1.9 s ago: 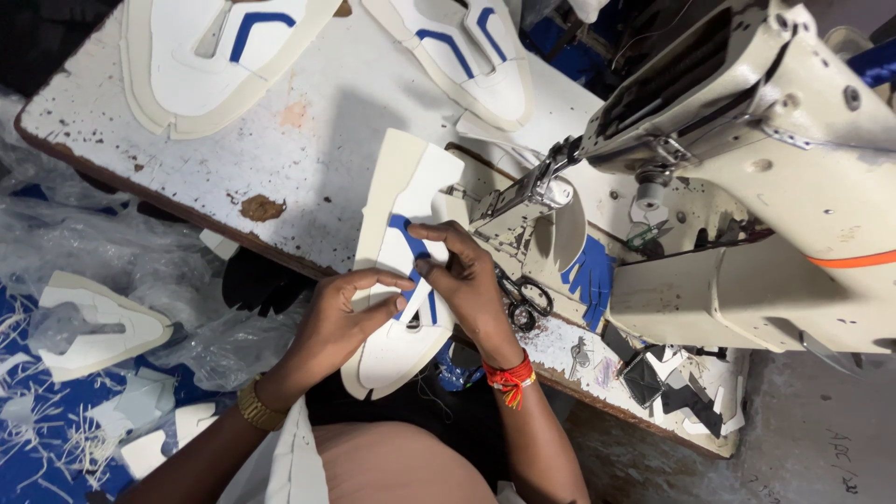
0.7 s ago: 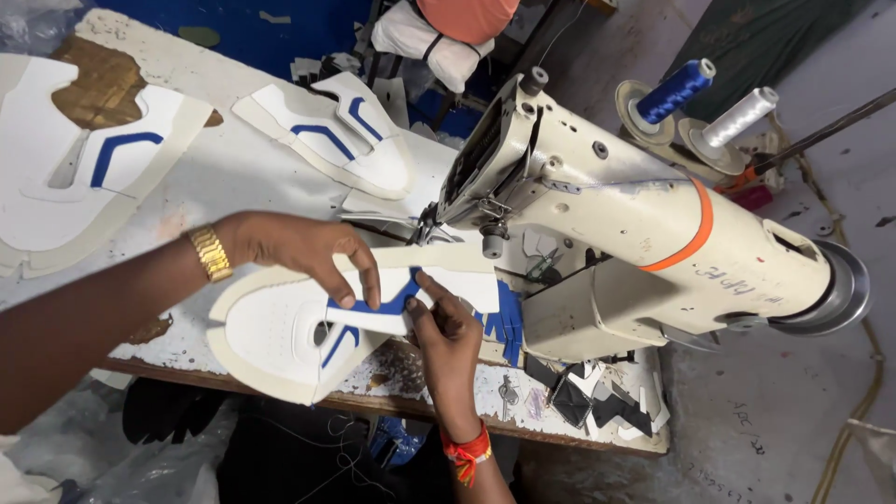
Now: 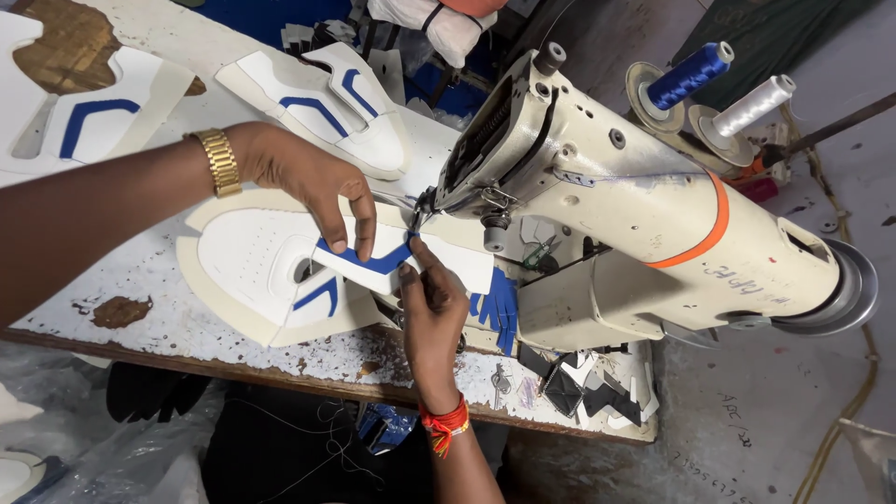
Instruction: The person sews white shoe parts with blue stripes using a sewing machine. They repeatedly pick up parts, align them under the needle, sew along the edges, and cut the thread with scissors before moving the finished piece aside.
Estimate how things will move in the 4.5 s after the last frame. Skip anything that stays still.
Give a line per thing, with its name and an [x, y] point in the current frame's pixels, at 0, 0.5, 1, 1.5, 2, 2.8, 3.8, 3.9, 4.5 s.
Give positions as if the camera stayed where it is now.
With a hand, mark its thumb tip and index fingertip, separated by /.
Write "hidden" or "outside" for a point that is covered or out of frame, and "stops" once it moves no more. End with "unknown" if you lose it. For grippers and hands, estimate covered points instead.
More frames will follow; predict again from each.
white shoe upper with blue stripes: [325, 269] [320, 255] [345, 281] [363, 279] [395, 279] [413, 280] [432, 282] [431, 281] [426, 275]
blue stripe piece: [378, 263] [372, 258] [389, 258] [397, 244] [409, 224] [411, 219] [416, 231] stops
left hand: [337, 259]/[362, 259] [337, 244]/[360, 248] [355, 278]/[377, 268] [370, 263]/[386, 250] [389, 264]/[400, 247] [407, 268]/[417, 252] [406, 275]/[417, 255] stops
right hand: [406, 269]/[416, 241] [400, 274]/[414, 240] [399, 274]/[416, 240] [398, 284]/[411, 241] [422, 279]/[417, 237] [436, 358]/[439, 330] [456, 307]/[491, 261] [455, 307]/[488, 261] [452, 304]/[479, 263]

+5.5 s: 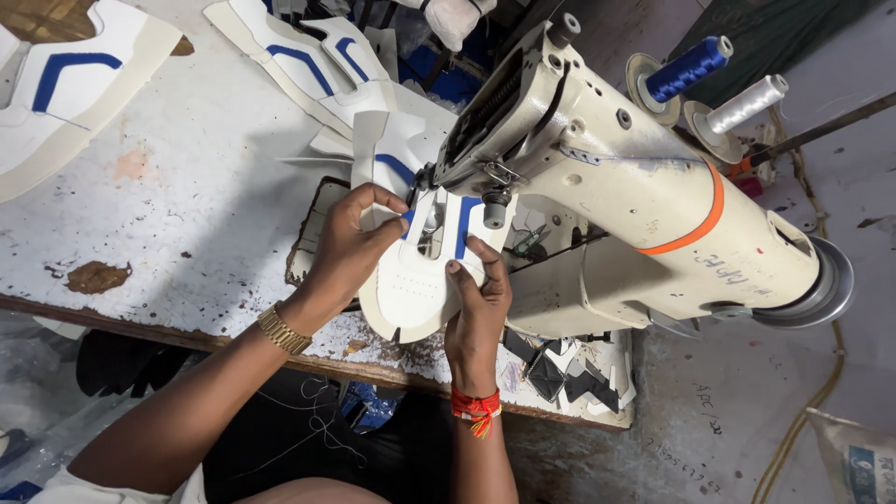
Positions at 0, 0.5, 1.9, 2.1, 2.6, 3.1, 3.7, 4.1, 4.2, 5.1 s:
white shoe upper with blue stripes: [427, 231] [439, 215] [400, 213] [400, 213] [400, 213] [400, 213] [414, 223] [374, 225] [375, 226] [394, 226]
white shoe upper with blue stripes: [315, 70] [315, 70] [294, 146] [293, 149] [272, 151] [309, 105] [295, 85] stops
black scissors: hidden hidden [353, 333] [339, 312] [333, 296] [360, 321] [413, 338] [396, 314] stops
blue stripe piece: [410, 182] [416, 165] hidden hidden hidden hidden hidden hidden hidden hidden
left hand: [407, 224]/[407, 216] [410, 201]/[405, 193] [317, 213]/[311, 189] [319, 216]/[315, 202] [307, 201]/[309, 202] [314, 195]/[294, 152] [408, 187]/[421, 185] [402, 214]/[401, 198] [400, 213]/[400, 199] [395, 222]/[391, 190]
right hand: [453, 266]/[468, 241] [470, 248]/[494, 225] [358, 381]/[367, 333] [346, 346]/[352, 296] [339, 332]/[347, 283] [365, 372]/[375, 328] [447, 340]/[450, 300] [422, 281]/[428, 235] [425, 274]/[430, 230] [431, 246]/[429, 195]

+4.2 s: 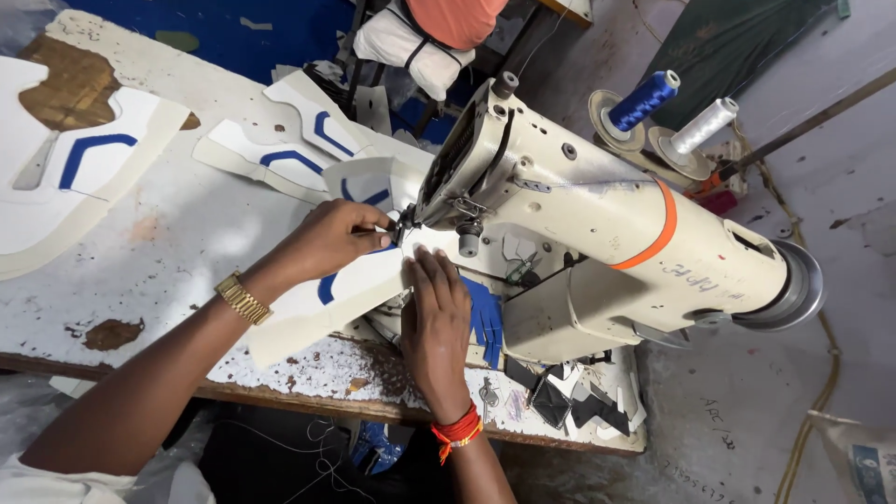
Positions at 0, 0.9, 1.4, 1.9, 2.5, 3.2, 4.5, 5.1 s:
white shoe upper with blue stripes: [367, 259] [384, 258] [390, 246] [385, 244] [384, 225] [384, 232] [415, 239] [402, 234]
left hand: [388, 245]/[387, 232] [383, 253]/[379, 225] [382, 271]/[377, 230] [380, 257]/[374, 221] [385, 235]/[382, 202] [378, 254]/[370, 214] [393, 203]/[416, 183] [384, 240]/[378, 201]
right hand: [412, 297]/[413, 257] [416, 272]/[411, 226] [419, 294]/[407, 255] [415, 284]/[404, 243] [423, 265]/[412, 225] [416, 292]/[401, 240] [414, 287]/[406, 236] [422, 279]/[406, 238]

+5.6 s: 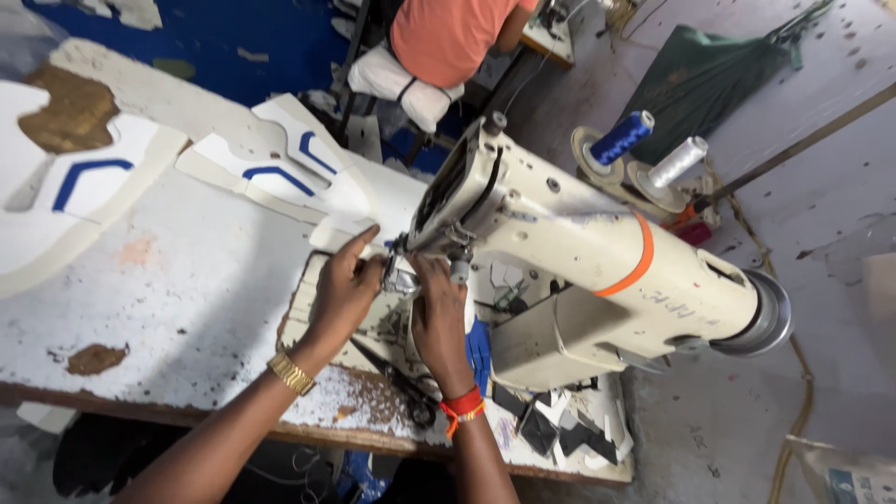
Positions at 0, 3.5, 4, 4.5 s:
white shoe upper with blue stripes: [399, 259] [298, 173] stops
white shoe upper with blue stripes: [49, 189] [58, 208] [51, 184] [38, 208]
left hand: [381, 262]/[380, 225] [127, 256]/[118, 229] [100, 232]/[96, 215] [17, 186]/[21, 176]

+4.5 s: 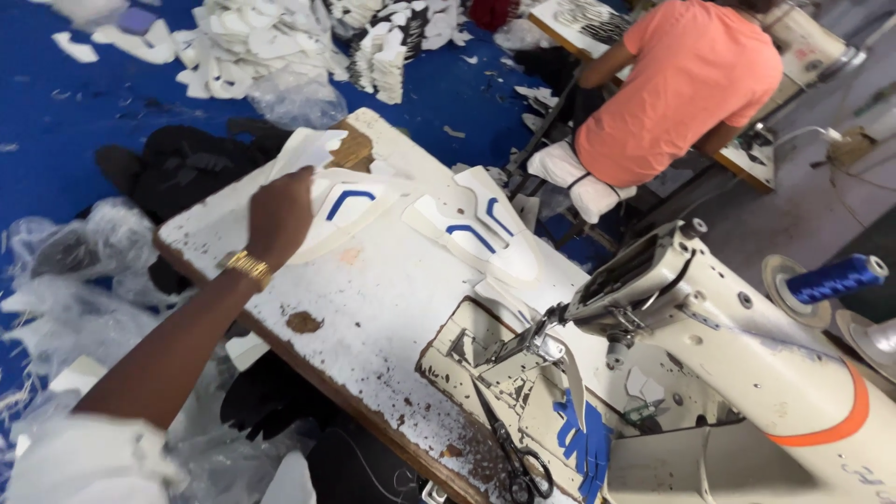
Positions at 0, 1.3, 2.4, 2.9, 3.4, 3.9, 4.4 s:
white shoe upper with blue stripes: [322, 203] [396, 380] [382, 377] [391, 393] stops
blue stripe piece: hidden hidden [605, 445] [422, 392] [373, 361] [374, 358] [384, 363]
left hand: [311, 185]/[314, 180] [361, 396]/[364, 389] [349, 390]/[354, 379] [361, 410]/[367, 398] [356, 404]/[363, 393] [362, 409]/[366, 391] [368, 414]/[370, 393]

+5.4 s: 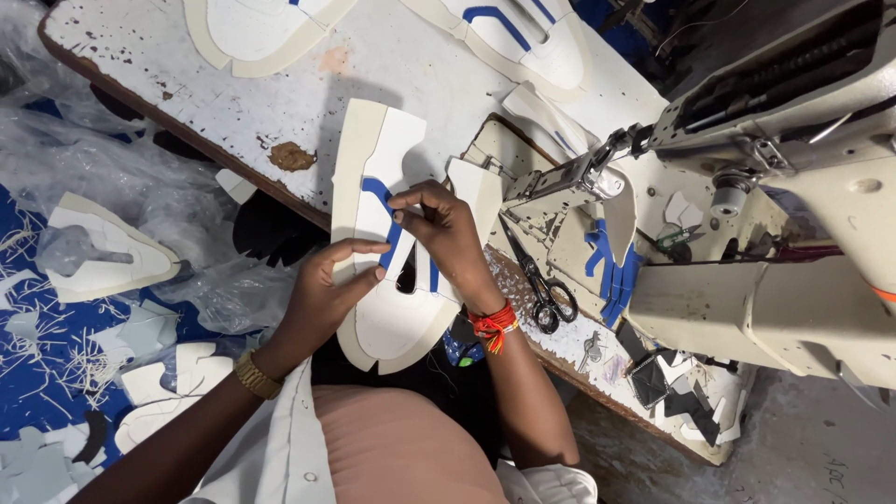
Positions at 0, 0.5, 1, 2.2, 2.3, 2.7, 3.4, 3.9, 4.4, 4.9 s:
white shoe upper with blue stripes: [403, 245] [404, 242] [410, 243] [488, 283] [493, 270] [500, 228] [499, 200] [500, 184] [499, 182] [507, 200]
blue stripe piece: [393, 217] [395, 219] [401, 220] [533, 286] [539, 275] [545, 232] [557, 207] [561, 199] [560, 196] [571, 194]
left hand: [381, 273]/[382, 244] [385, 271]/[392, 249] [390, 273]/[396, 251] [483, 297]/[514, 286] [489, 275]/[519, 269] [508, 219]/[529, 222] [518, 180]/[535, 188] [524, 168]/[539, 180] [522, 163]/[538, 177] [523, 179]/[542, 183]
right hand: [395, 217]/[392, 207] [396, 217]/[392, 207] [404, 220]/[397, 200] [549, 284]/[568, 249] [555, 275]/[574, 243] [568, 237]/[585, 209] [575, 227]/[598, 192] [574, 225]/[602, 187] [570, 221]/[603, 183] [584, 215]/[608, 181]

